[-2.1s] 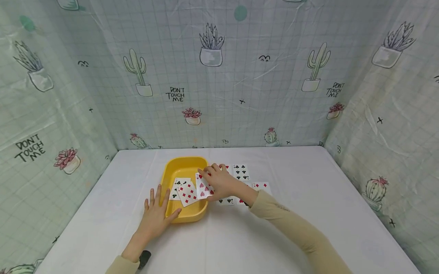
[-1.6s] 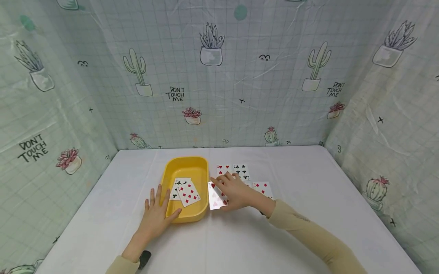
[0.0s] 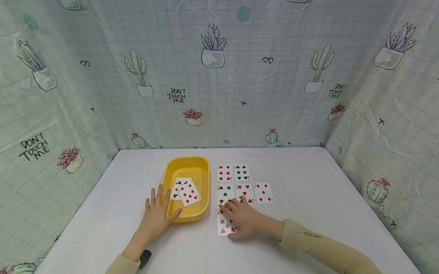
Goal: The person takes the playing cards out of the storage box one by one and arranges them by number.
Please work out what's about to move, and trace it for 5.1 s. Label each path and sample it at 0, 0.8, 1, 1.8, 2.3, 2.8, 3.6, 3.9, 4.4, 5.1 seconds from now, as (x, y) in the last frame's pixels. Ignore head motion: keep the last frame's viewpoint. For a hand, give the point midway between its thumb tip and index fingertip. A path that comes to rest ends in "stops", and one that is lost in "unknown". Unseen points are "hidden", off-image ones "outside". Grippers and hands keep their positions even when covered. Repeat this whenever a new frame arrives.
right hand: (222, 221) (222, 221) (220, 218) (210, 200) (200, 191) (192, 188) (185, 192) (183, 194) stops

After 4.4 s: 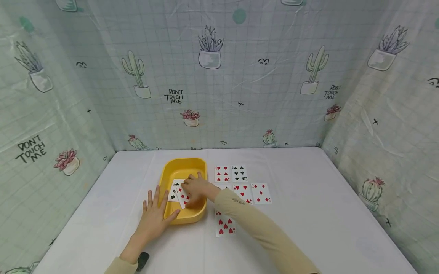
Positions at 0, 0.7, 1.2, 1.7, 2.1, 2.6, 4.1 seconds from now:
seven of diamonds playing card: (187, 195) (185, 196) (184, 192) (193, 187) (216, 195) (234, 208) (249, 224)
right hand: (181, 197) (181, 197) (181, 193) (191, 188) (213, 196) (231, 208) (245, 226)

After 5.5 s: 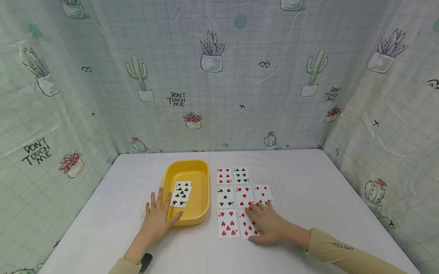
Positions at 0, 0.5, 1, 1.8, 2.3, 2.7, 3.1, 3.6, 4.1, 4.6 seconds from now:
right hand: (245, 225) (241, 214) (226, 195) (192, 190) (185, 198) (181, 199) (180, 199) (181, 200) (181, 197) (183, 192)

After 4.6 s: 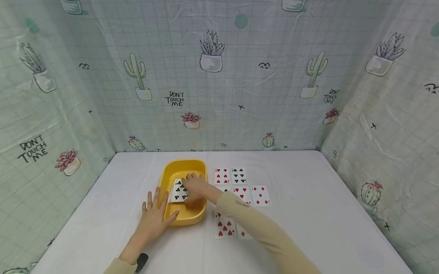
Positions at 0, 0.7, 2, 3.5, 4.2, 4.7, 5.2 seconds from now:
seven of clubs playing card: (181, 190) (183, 186) (207, 192) (255, 208) (274, 216) (271, 223) (268, 222)
right hand: (181, 192) (183, 187) (208, 192) (258, 207) (276, 215) (273, 223) (270, 223)

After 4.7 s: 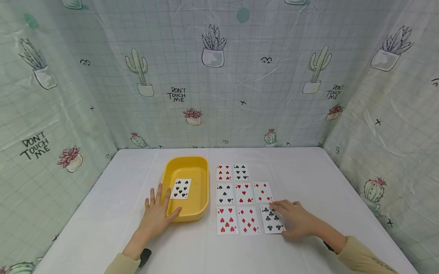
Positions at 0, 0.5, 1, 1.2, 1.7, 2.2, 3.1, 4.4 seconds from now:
right hand: (274, 220) (271, 220) (271, 219) (271, 219) (267, 209) (255, 196) (216, 181) (179, 189)

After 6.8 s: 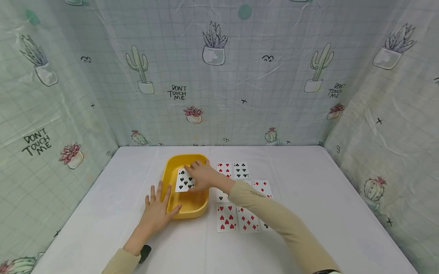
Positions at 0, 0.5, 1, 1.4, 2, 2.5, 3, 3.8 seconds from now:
seven of spades playing card: (185, 180) (195, 178) (213, 179) (229, 181) (253, 189) (265, 194) (280, 200) (290, 215)
right hand: (184, 179) (194, 178) (213, 179) (229, 181) (253, 189) (267, 194) (281, 200) (292, 214)

